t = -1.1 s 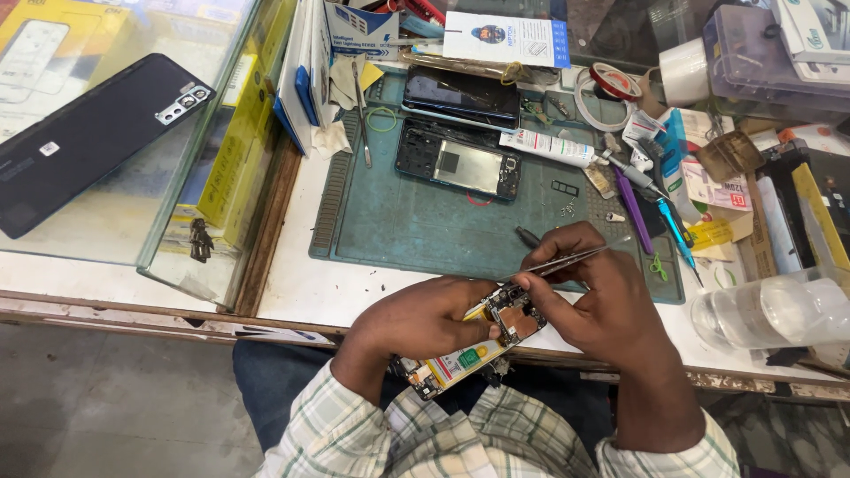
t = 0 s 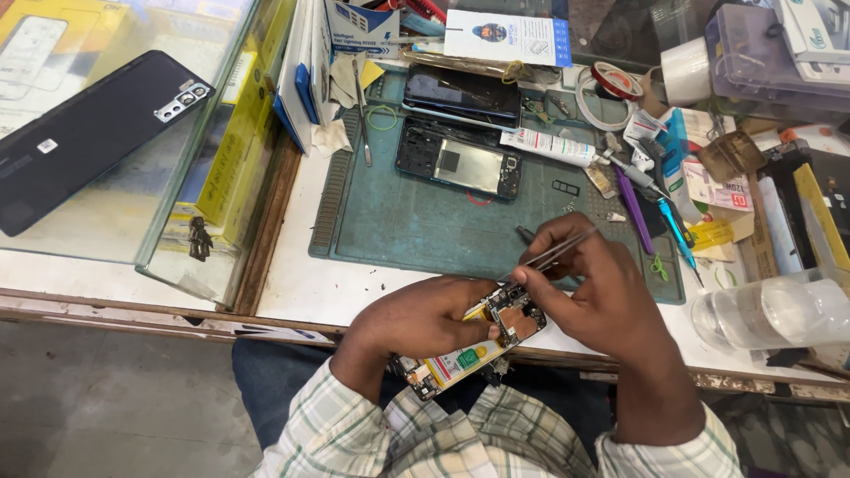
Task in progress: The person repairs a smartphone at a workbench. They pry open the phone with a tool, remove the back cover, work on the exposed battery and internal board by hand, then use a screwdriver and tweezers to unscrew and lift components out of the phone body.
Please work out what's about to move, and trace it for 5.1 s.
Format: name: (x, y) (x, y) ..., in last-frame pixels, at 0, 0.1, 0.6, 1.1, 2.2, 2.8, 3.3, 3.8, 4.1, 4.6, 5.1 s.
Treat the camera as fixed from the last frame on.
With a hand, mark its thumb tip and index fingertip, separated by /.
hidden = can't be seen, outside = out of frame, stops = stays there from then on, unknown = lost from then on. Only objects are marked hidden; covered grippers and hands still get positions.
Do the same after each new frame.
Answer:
metal tweezers: (547, 258) (556, 243) (563, 245) (562, 248) (558, 240) (561, 264) (535, 255) (501, 233) (500, 226) (509, 212) (561, 252)
left hand: (493, 335)/(491, 315) (494, 335)/(492, 314) (495, 335)/(493, 313) (490, 335)/(493, 315) (490, 335)/(493, 313) (492, 334)/(497, 295) (494, 337)/(504, 247) (493, 341)/(497, 259) (493, 344)/(502, 276) (495, 327)/(505, 263) (493, 325)/(508, 251)
right hand: (523, 276)/(541, 248) (524, 270)/(541, 243) (525, 271)/(541, 244) (526, 273)/(541, 248) (523, 272)/(539, 245) (522, 292)/(538, 269) (506, 289)/(516, 259) (486, 275)/(489, 233) (485, 274)/(482, 234) (489, 252)/(487, 218) (559, 251)/(543, 246)

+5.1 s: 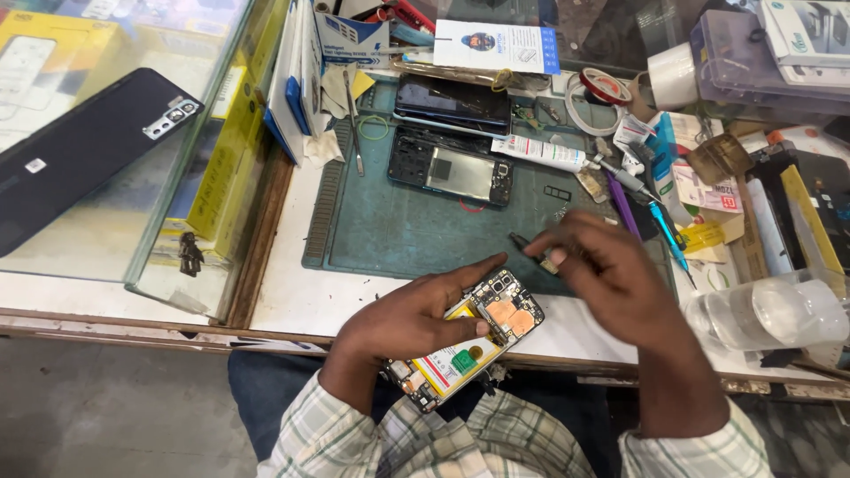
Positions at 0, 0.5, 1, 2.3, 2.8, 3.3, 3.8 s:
metal tweezers: (554, 258) (553, 288) (540, 284) (534, 282) (560, 265) (600, 264) (604, 259)
phone circuit board with copper shielding: (507, 307) (507, 310) (508, 313) (511, 319) (519, 317) (535, 307) (536, 293)
left hand: (488, 332)/(501, 257) (486, 333)/(506, 265) (488, 335)/(508, 267) (489, 333)/(506, 293) (491, 335)/(510, 283) (485, 331)/(498, 270) (487, 335)/(490, 261)
right hand: (551, 257)/(536, 251) (531, 291)/(504, 269) (544, 299)/(521, 278) (518, 304)/(509, 287) (531, 306)/(524, 284) (559, 295)/(561, 268) (561, 284)/(566, 253)

